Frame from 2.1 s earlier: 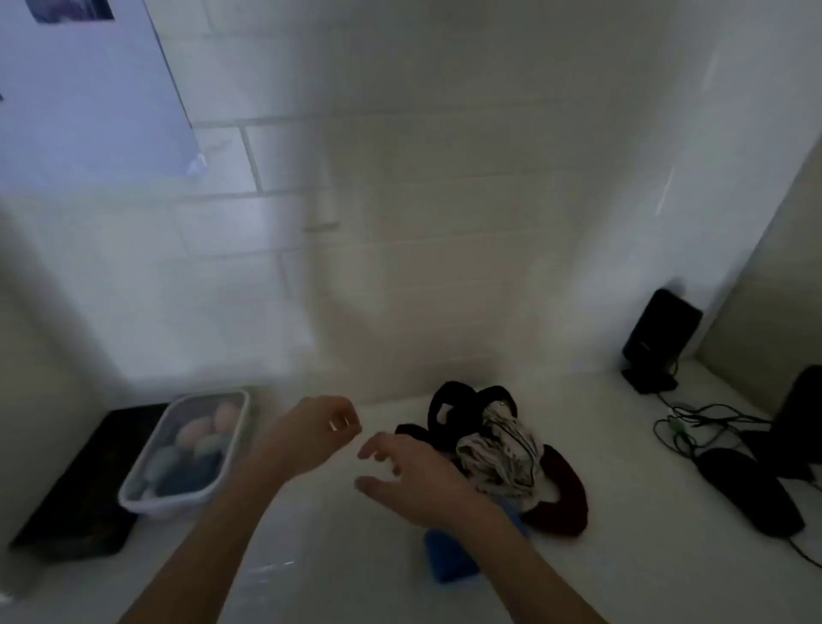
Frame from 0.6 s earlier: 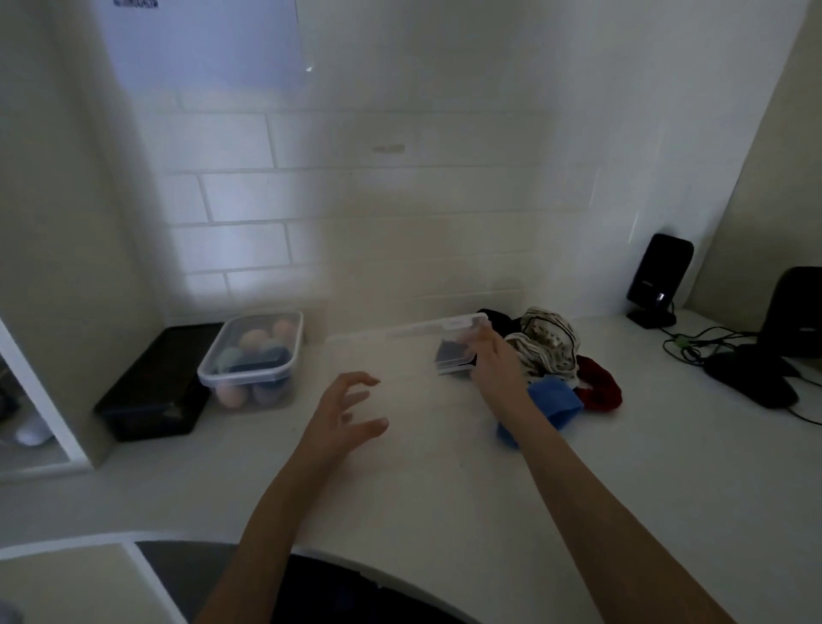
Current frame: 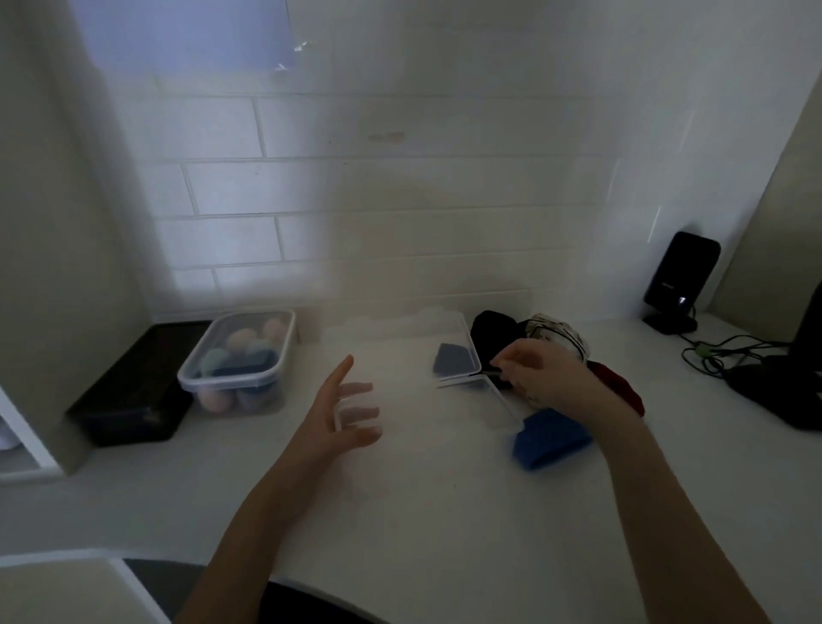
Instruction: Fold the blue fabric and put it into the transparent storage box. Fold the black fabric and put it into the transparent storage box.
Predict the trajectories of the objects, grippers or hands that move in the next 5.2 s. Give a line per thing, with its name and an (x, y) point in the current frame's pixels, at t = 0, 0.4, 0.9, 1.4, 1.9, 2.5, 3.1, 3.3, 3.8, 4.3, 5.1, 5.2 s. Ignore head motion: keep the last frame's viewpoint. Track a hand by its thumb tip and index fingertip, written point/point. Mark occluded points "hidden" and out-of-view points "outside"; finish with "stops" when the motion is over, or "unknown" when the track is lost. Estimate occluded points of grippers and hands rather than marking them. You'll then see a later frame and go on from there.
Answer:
transparent storage box with hinged lid: (417, 401) (438, 403) stops
blue fabric band: (550, 440) (564, 455) (487, 331) (422, 353) (422, 375) (406, 356) (389, 440) (389, 452) (389, 456) (372, 455) (397, 450) (399, 448)
black fabric band: (495, 335) (495, 335) (495, 335) (495, 335) (495, 335) (495, 335) (495, 335) (495, 335) (495, 335) (493, 338) (496, 298) (475, 328)
left hand: (385, 438)/(359, 357) (392, 425)/(371, 356) (403, 395)/(351, 312) (425, 353)/(425, 346) (420, 359)/(426, 357) (401, 347)/(401, 331) (376, 406)/(375, 404) (382, 416)/(384, 408) (386, 434)/(378, 434) (349, 440)/(367, 421) (384, 436)/(399, 415) (382, 424)/(390, 408)
right hand: (498, 366)/(491, 369) (551, 453)/(531, 433) (493, 307)/(496, 312) (422, 344)/(430, 320) (428, 359)/(419, 344) (435, 345)/(412, 337) (391, 423)/(410, 428) (385, 447)/(407, 439) (386, 414)/(413, 414) (478, 358)/(494, 365) (496, 251)/(486, 252) (469, 278)/(457, 289)

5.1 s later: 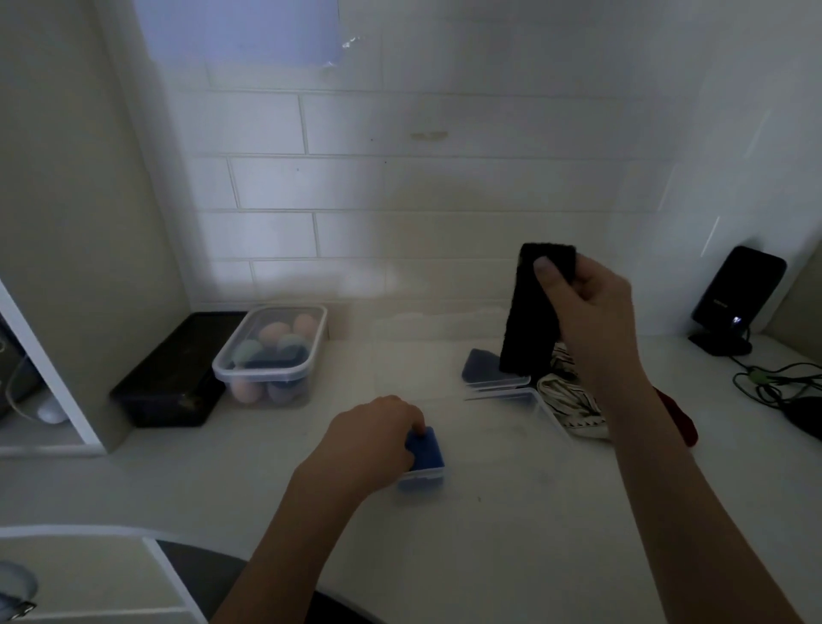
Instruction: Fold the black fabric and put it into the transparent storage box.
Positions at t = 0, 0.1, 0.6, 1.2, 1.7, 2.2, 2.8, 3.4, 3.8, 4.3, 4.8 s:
black fabric band: (536, 309) (511, 339) (456, 362) (444, 356) (439, 383) (431, 382) (459, 424) (463, 393) (454, 378) (432, 382) (447, 376)
left hand: (409, 442)/(425, 421) (409, 430)/(417, 414) (492, 376)/(475, 344) (448, 347)/(466, 343) (433, 350)/(455, 349) (422, 386)/(429, 338) (418, 399)/(423, 395) (425, 397)/(439, 382) (457, 393)/(448, 377) (416, 395)/(411, 390) (473, 431)/(434, 390)
right hand: (540, 260)/(529, 261) (509, 287)/(495, 298) (451, 348)/(440, 307) (447, 351)/(439, 336) (456, 366)/(430, 364) (445, 361)/(441, 348) (455, 401)/(457, 384) (459, 370)/(459, 358) (446, 358)/(459, 342) (441, 382)/(428, 350) (454, 375)/(445, 361)

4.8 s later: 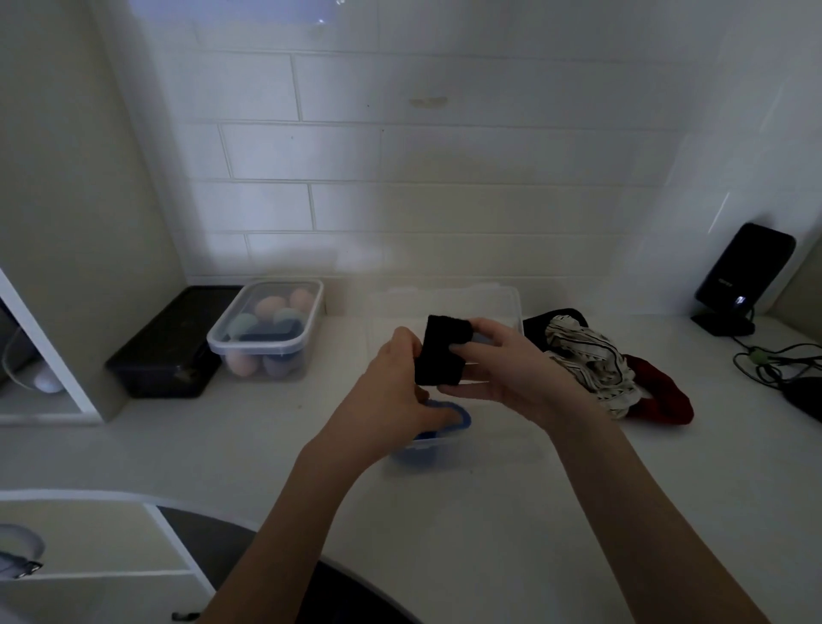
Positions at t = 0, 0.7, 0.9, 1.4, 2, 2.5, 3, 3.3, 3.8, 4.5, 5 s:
blue fabric band: (426, 431) (398, 439) (392, 431) (383, 447) (381, 456) (377, 446) stops
black fabric band: (442, 350) (438, 415) (433, 422) (426, 424) (430, 431) (430, 428) (420, 431) stops
black fabric band: hidden (483, 343) (483, 343) (483, 343) (483, 343) (502, 355) (522, 326) (530, 295) (449, 309) (440, 326) (423, 348)
left hand: (467, 405)/(428, 364) (400, 421)/(400, 421) (396, 425)/(412, 398) (405, 429)/(417, 393) (417, 423)/(418, 420) (413, 395)/(423, 401) (417, 368)/(441, 378) (437, 360)/(450, 346) (462, 325)/(449, 297) (439, 342)/(459, 322) (419, 320)/(448, 317)
right hand: (449, 349)/(441, 336) (445, 410)/(446, 408) (439, 412)/(458, 416) (428, 414)/(444, 406) (426, 429)/(427, 416) (516, 374)/(505, 365) (523, 300)/(516, 299) (535, 262)/(529, 253) (445, 326)/(446, 255) (437, 319)/(429, 307) (452, 338)/(411, 308)

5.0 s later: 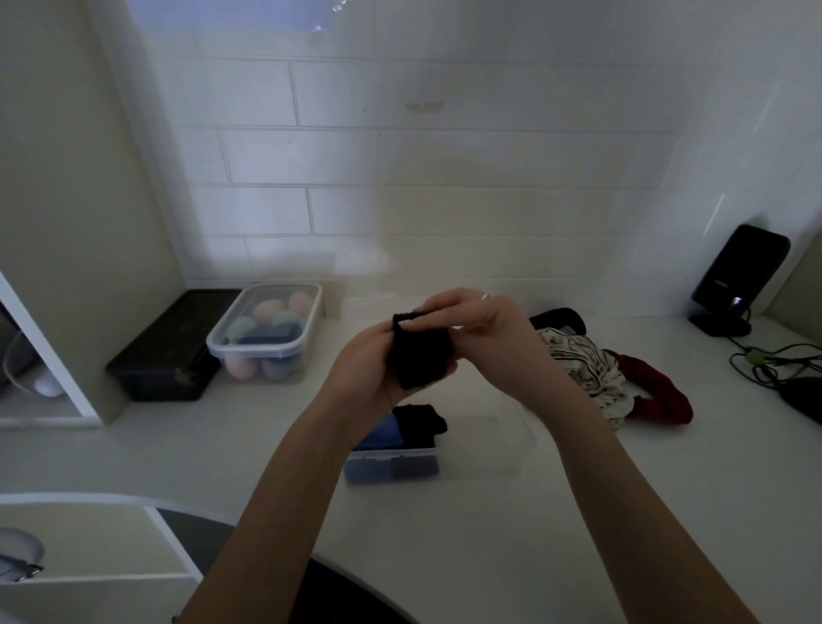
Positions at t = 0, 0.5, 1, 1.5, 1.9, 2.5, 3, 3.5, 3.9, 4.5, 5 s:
black fabric band: (417, 432) (417, 432) (420, 433) (410, 445) (408, 444) (407, 445) (414, 447) stops
black fabric band: (420, 350) (422, 350) (463, 392) (448, 421) (450, 429) (451, 434) (446, 441) (450, 436) (458, 433) stops
black fabric band: (559, 320) (559, 320) (559, 320) (559, 320) (559, 320) (559, 320) (559, 320) (559, 320) (559, 320) (534, 328) (522, 306)
left hand: (416, 323)/(444, 319) (421, 342)/(382, 297) (442, 436)/(443, 401) (420, 431)/(421, 430) (418, 431)/(422, 422) (411, 425)/(440, 428) (421, 416)/(453, 421) (414, 419)/(446, 424) (424, 405)/(446, 414) (421, 384)/(443, 400) (451, 364)/(457, 330)
right hand: (448, 340)/(407, 311) (444, 313)/(426, 302) (462, 377)/(460, 366) (449, 409)/(451, 394) (447, 422)/(443, 410) (451, 434)/(465, 420) (457, 431)/(451, 430) (474, 417)/(462, 403) (467, 393)/(465, 389) (515, 335)/(520, 337) (514, 271)/(510, 275)

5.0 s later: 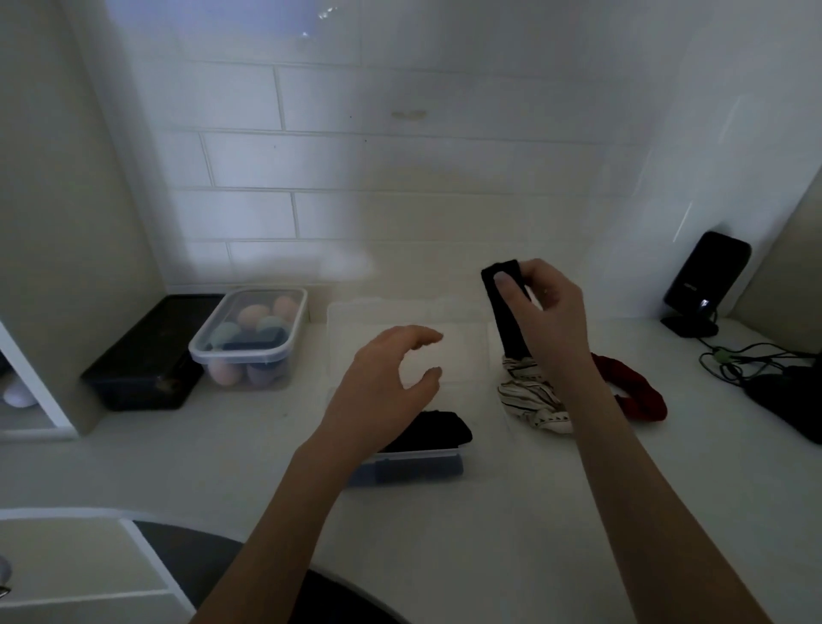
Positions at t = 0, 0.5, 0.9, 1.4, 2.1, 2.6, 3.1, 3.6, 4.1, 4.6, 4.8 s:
black fabric band: (507, 309) (436, 319) (435, 337) (432, 335) (430, 339) (422, 359) (418, 361) (430, 356) (485, 359) (476, 421) (480, 417)
left hand: (438, 367)/(444, 333) (453, 324)/(456, 317) (469, 341)/(457, 323) (435, 320)/(462, 343) (429, 322)/(455, 345) (413, 334)/(440, 325) (435, 369)/(433, 316) (451, 360)/(442, 330) (466, 415)/(459, 388) (441, 438)/(449, 431) (439, 439)/(448, 430)
right hand: (498, 275)/(495, 279) (444, 307)/(442, 259) (428, 306)/(425, 293) (438, 295)/(434, 284) (428, 325)/(413, 311) (443, 355)/(400, 336) (443, 326)/(409, 295) (431, 337)/(423, 337) (483, 345)/(476, 336) (464, 406)/(471, 389) (468, 398)/(473, 384)

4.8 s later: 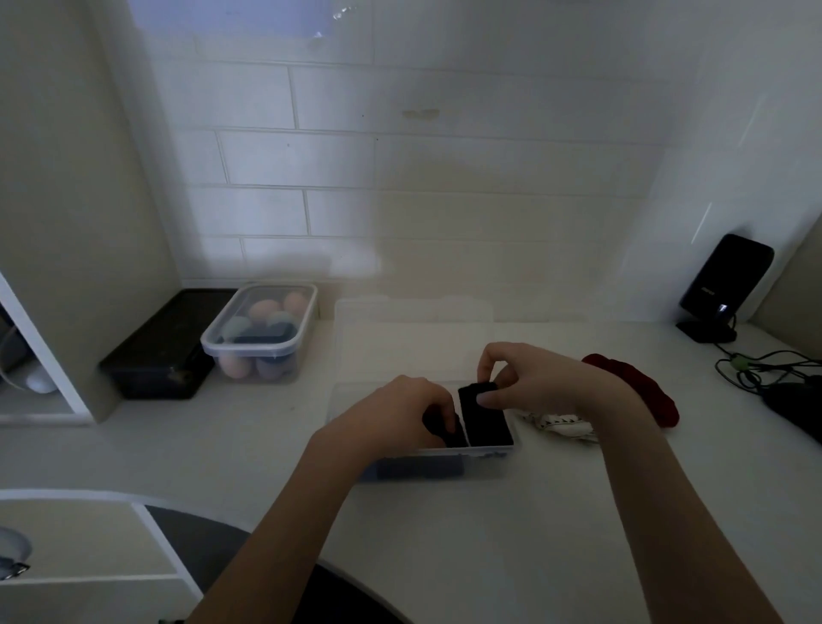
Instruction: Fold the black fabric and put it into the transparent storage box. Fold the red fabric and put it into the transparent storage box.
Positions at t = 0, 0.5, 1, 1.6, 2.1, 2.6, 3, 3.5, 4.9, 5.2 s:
black fabric band: (442, 431) (441, 431) (442, 434) (450, 457) (461, 448) (460, 448) (440, 437) (443, 441) (471, 448) (471, 448)
black fabric band: (484, 417) (484, 423) (483, 440) (492, 433) (490, 430) (486, 436) (475, 433) (485, 435) (508, 441) (508, 441)
red fabric scrunchie: (641, 389) (641, 389) (641, 389) (641, 389) (641, 389) (641, 389) (641, 389) (641, 389) (637, 378) (586, 369)
left hand: (443, 437)/(452, 428) (443, 434)/(456, 427) (444, 439)/(470, 442) (489, 431)/(463, 429) (481, 418)/(481, 404) (482, 422)/(472, 414) (414, 446)/(421, 436) (455, 422)/(448, 412) (483, 419)/(480, 423) (489, 411)/(485, 414)
right hand: (473, 398)/(478, 383) (468, 405)/(470, 388) (474, 401)/(474, 400) (487, 434)/(477, 422) (491, 419)/(487, 420) (497, 438)/(487, 440) (485, 445)/(492, 436) (479, 436)/(471, 403) (602, 400)/(588, 387) (581, 334)/(576, 326)

